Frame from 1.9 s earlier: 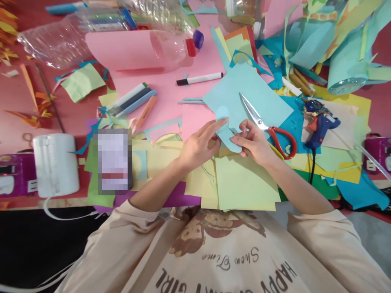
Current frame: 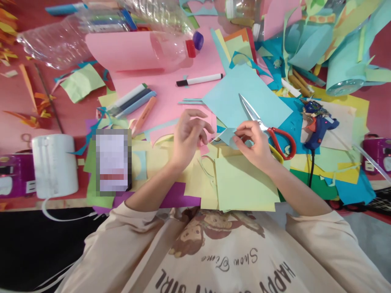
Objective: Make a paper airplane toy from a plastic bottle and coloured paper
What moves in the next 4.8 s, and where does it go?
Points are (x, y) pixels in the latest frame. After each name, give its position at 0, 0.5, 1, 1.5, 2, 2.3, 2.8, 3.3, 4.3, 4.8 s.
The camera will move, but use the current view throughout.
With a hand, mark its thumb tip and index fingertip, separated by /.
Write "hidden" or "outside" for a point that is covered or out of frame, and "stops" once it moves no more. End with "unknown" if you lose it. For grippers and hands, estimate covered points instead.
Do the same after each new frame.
small light blue rounded paper cutouts: (229, 137) (226, 141) (229, 145) (227, 138) (227, 138) (226, 137) (222, 139) (226, 142) (229, 146) (230, 147)
left hand: (205, 120)/(204, 121) (221, 133)/(225, 132) (224, 136)/(223, 136) (221, 130)/(218, 133) (220, 129)/(216, 132) (218, 129)/(216, 132) (221, 130)/(214, 125) (229, 139)/(222, 141) (231, 140)/(226, 141) (232, 140)/(225, 143)
right hand: (233, 138)/(239, 132) (234, 139)/(235, 135) (230, 141)/(234, 136) (234, 138)/(231, 134) (236, 139)/(226, 133) (238, 136)/(230, 132) (226, 144)/(229, 129) (226, 144)/(230, 142) (231, 137)/(231, 136) (230, 138)/(230, 139)

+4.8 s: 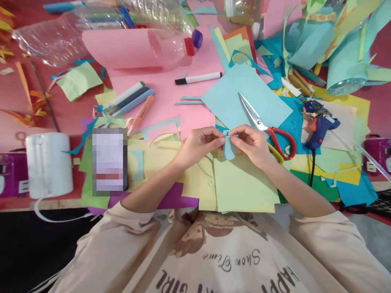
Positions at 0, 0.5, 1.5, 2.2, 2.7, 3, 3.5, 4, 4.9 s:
small light blue rounded paper cutouts: (229, 146) (226, 147) (226, 149) (225, 147) (224, 146) (225, 145) (226, 144) (226, 141) (230, 136)
left hand: (231, 139)/(223, 143) (227, 139)/(223, 140) (229, 141)/(223, 143) (230, 139)/(220, 141) (230, 140)/(220, 141) (229, 138)/(219, 140) (219, 129)/(211, 123) (227, 141)/(221, 125) (197, 108)/(193, 116)
right hand: (229, 137)/(229, 138) (224, 142)/(229, 142) (226, 141)/(229, 144) (226, 140)/(229, 143) (225, 141)/(228, 142) (226, 140)/(229, 140) (227, 139)/(231, 139) (229, 138)/(230, 142) (235, 132)/(236, 135)

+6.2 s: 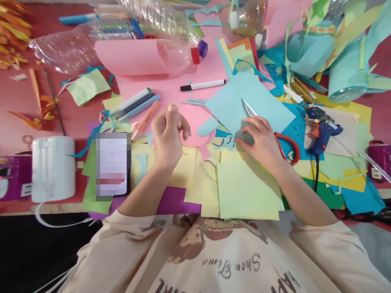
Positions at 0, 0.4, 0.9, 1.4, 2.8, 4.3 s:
light blue paper sheet: (249, 104) (256, 101) (239, 117) (228, 124) (228, 171) (228, 164)
red-handled scissors: (270, 133) (271, 136) (270, 132) (282, 121) (280, 118) (280, 118)
left hand: (176, 101)/(178, 127) (207, 120)/(212, 124) (219, 133)/(222, 114) (197, 117)/(198, 108) (219, 157)/(226, 148) (234, 182)/(238, 160)
right hand: (239, 137)/(240, 137) (249, 132)/(247, 136) (244, 136)/(243, 129) (274, 116)/(276, 111) (281, 167)/(274, 158) (245, 155)/(238, 141)

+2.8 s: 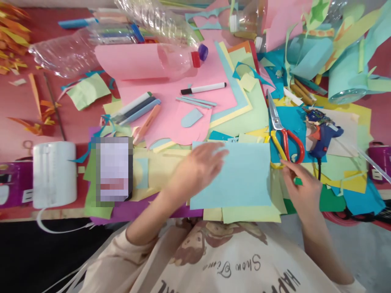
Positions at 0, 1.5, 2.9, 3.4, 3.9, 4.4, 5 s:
left hand: (221, 160)/(228, 151) (236, 185)/(240, 162) (200, 158)/(213, 150) (196, 152)/(207, 150) (196, 149)/(205, 149) (228, 181)/(227, 159) (229, 181)/(225, 155)
right hand: (283, 170)/(276, 161) (247, 158)/(240, 144) (245, 174)/(237, 160) (245, 175)/(238, 157) (244, 174)/(238, 159) stops

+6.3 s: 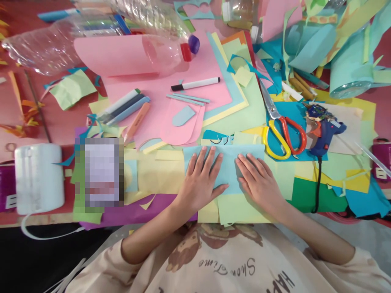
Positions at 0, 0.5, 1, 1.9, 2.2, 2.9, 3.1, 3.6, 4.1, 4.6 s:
light blue paper sheet: (224, 169) (224, 169) (224, 170) (222, 167) (222, 155) (228, 165) (227, 171) stops
left hand: (227, 183)/(223, 155) (227, 182)/(223, 155) (226, 182)/(223, 158) (211, 177)/(218, 170) (188, 139)/(183, 117) (199, 132)/(206, 127) (199, 141)/(209, 142) (199, 156)/(211, 150) (209, 166)/(220, 149) (220, 171)/(222, 151)
right hand: (240, 178)/(234, 159) (241, 178)/(235, 159) (241, 178)/(234, 160) (268, 150)/(257, 144) (273, 165)/(262, 166) (232, 173)/(225, 156) (231, 173)/(227, 152) (243, 167)/(235, 158) (242, 165)/(235, 156) (239, 170)/(236, 160)

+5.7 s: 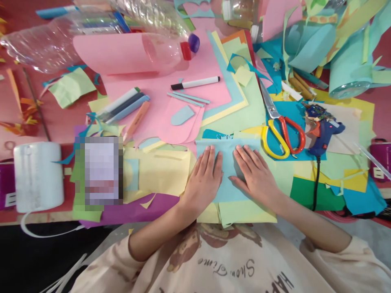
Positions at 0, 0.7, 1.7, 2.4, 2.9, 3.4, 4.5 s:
left hand: (220, 171)/(226, 150) (219, 168)/(223, 151) (225, 171)/(224, 150) (224, 169)/(226, 148) (221, 164)/(228, 146) (210, 161)/(216, 147) (215, 158)/(216, 147)
right hand: (231, 177)/(233, 150) (231, 176)/(233, 153) (230, 176)/(233, 151) (231, 176)/(232, 151) (235, 159)/(229, 153) (248, 156)/(244, 151) (258, 147)/(257, 147)

